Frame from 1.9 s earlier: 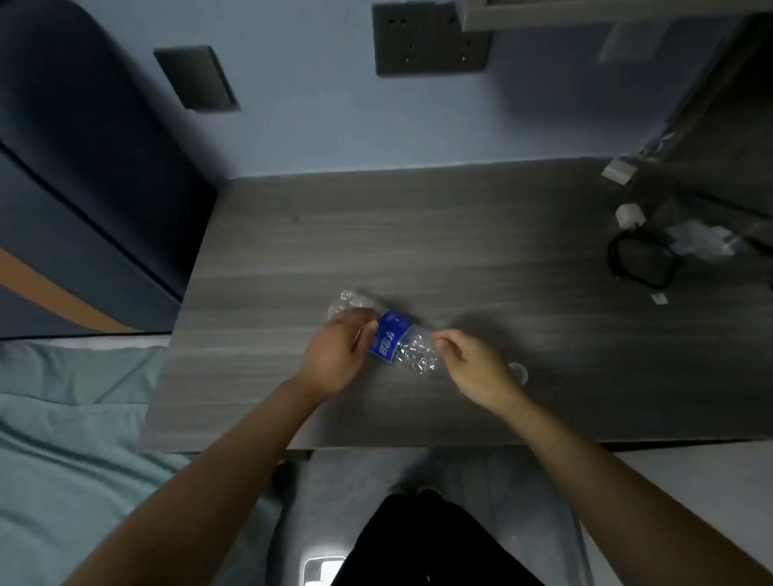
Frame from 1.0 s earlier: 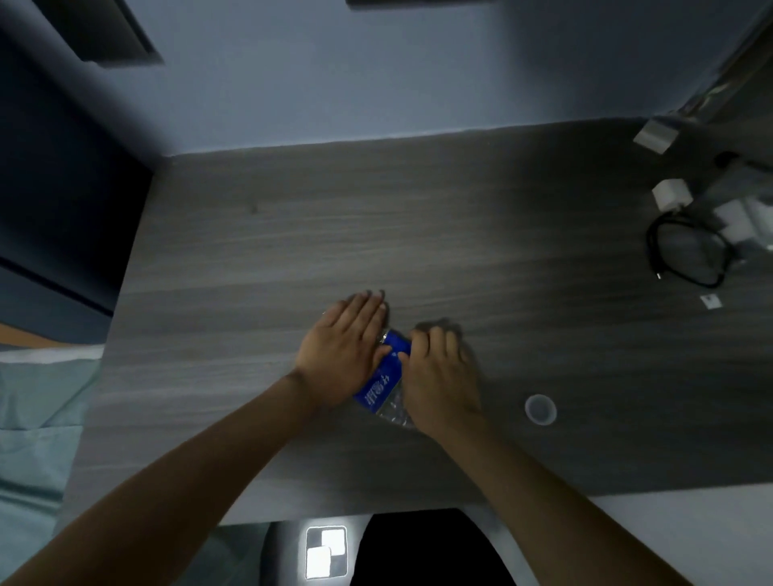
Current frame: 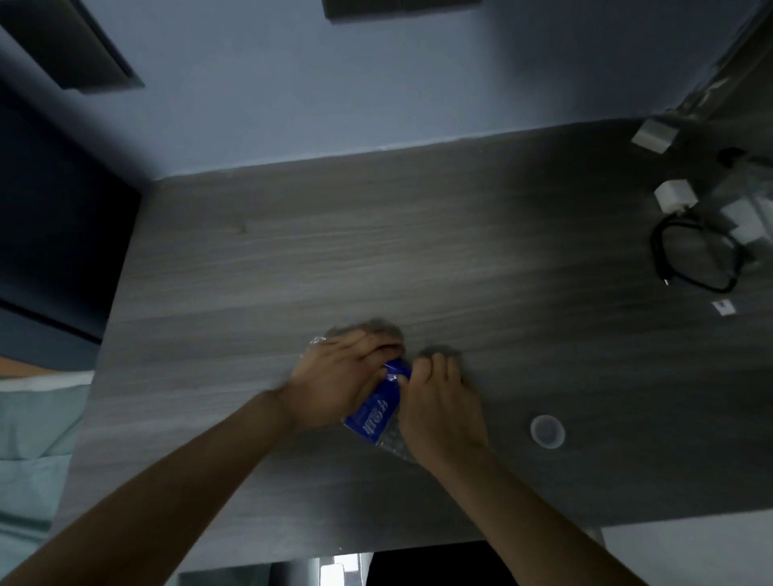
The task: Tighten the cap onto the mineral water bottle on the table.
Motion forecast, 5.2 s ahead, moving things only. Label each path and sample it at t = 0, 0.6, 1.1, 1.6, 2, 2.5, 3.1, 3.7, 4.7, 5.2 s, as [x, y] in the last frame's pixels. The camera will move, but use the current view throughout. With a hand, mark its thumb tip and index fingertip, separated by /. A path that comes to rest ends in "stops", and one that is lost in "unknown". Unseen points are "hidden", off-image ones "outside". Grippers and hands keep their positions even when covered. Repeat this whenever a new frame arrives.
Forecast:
clear plastic water bottle with blue label: [380, 408] [386, 425] [380, 409] [375, 414] [371, 416] [371, 420] [370, 431] [368, 445] [362, 459] [365, 502]
small white bottle cap: [547, 431] [547, 431] [549, 439] [506, 424] [504, 433] [509, 439] [511, 457] [513, 461] [502, 475] [510, 479]
left hand: [389, 369]/[401, 346] [399, 384]/[390, 379] [374, 374]/[372, 367] [368, 378]/[364, 368] [364, 379]/[360, 359] [363, 381]/[360, 363] [363, 393]/[361, 375] [358, 408]/[357, 394] [351, 427]/[348, 402] [355, 480]/[361, 472]
right hand: [399, 377]/[410, 369] [409, 378]/[413, 374] [529, 455]/[535, 415] [496, 445]/[488, 396] [496, 470]/[495, 417] [497, 461]/[493, 411] [503, 444]/[497, 452] [507, 451]/[500, 437] [494, 445]/[483, 455] [503, 455]/[483, 444]

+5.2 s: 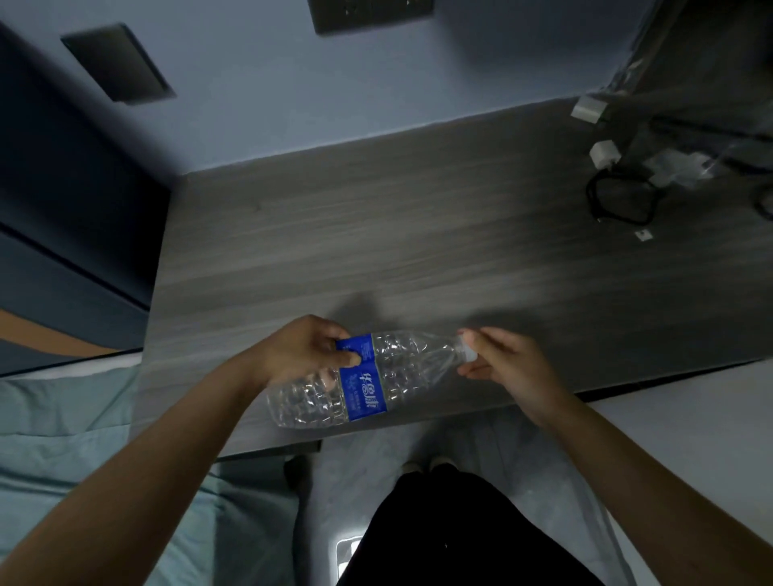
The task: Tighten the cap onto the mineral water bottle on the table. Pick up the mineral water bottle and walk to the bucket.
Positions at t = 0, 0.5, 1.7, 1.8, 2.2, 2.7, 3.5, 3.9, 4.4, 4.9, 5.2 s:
clear plastic water bottle with blue label: [366, 376] [403, 439] outside outside outside outside outside hidden hidden hidden hidden
small white bottle cap: [469, 347] [507, 415] outside outside outside outside outside hidden hidden hidden hidden
left hand: [358, 359]/[362, 355] [397, 417]/[389, 417] outside outside outside outside outside unknown
right hand: [464, 334]/[453, 335] [595, 451]/[578, 443] outside outside outside outside outside unknown

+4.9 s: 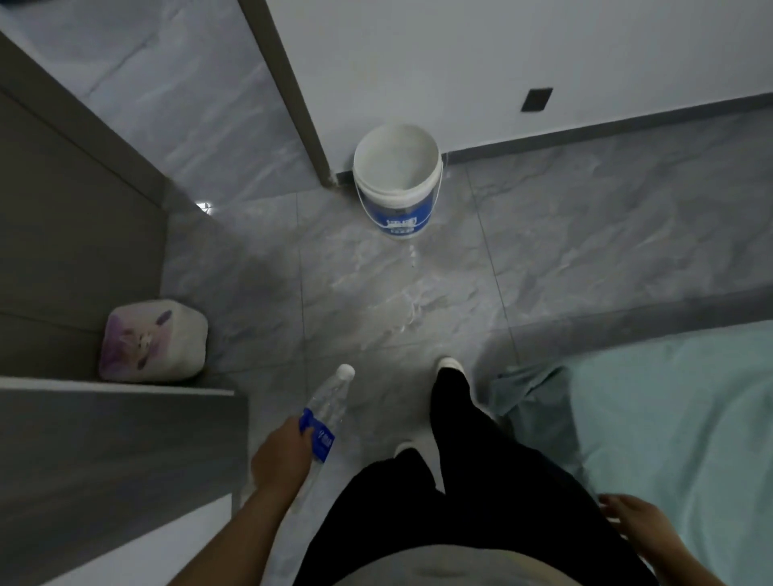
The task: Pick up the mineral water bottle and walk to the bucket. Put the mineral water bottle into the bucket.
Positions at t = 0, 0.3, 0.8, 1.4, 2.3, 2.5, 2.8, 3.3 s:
clear plastic water bottle with blue label: [318, 434] [338, 355] [324, 250] [356, 153] [387, 177] [395, 190] [398, 201] [398, 214]
small white bottle cap: [345, 372] [360, 302] [341, 210] [372, 126] [403, 157] [411, 173] hidden hidden
left hand: [307, 425]/[306, 433] [328, 347]/[330, 358] [315, 243]/[314, 253] [347, 145]/[346, 155] [382, 170]/[381, 177] [388, 181]/[387, 188] [396, 193]/[394, 197] [395, 207]/[393, 211]
right hand: [609, 504]/[602, 511] [592, 345]/[580, 353] [545, 236]/[539, 249] [527, 160]/[522, 171] [435, 145]/[438, 146] [435, 142]/[430, 147] [434, 142]/[428, 140] [436, 142]/[429, 139]

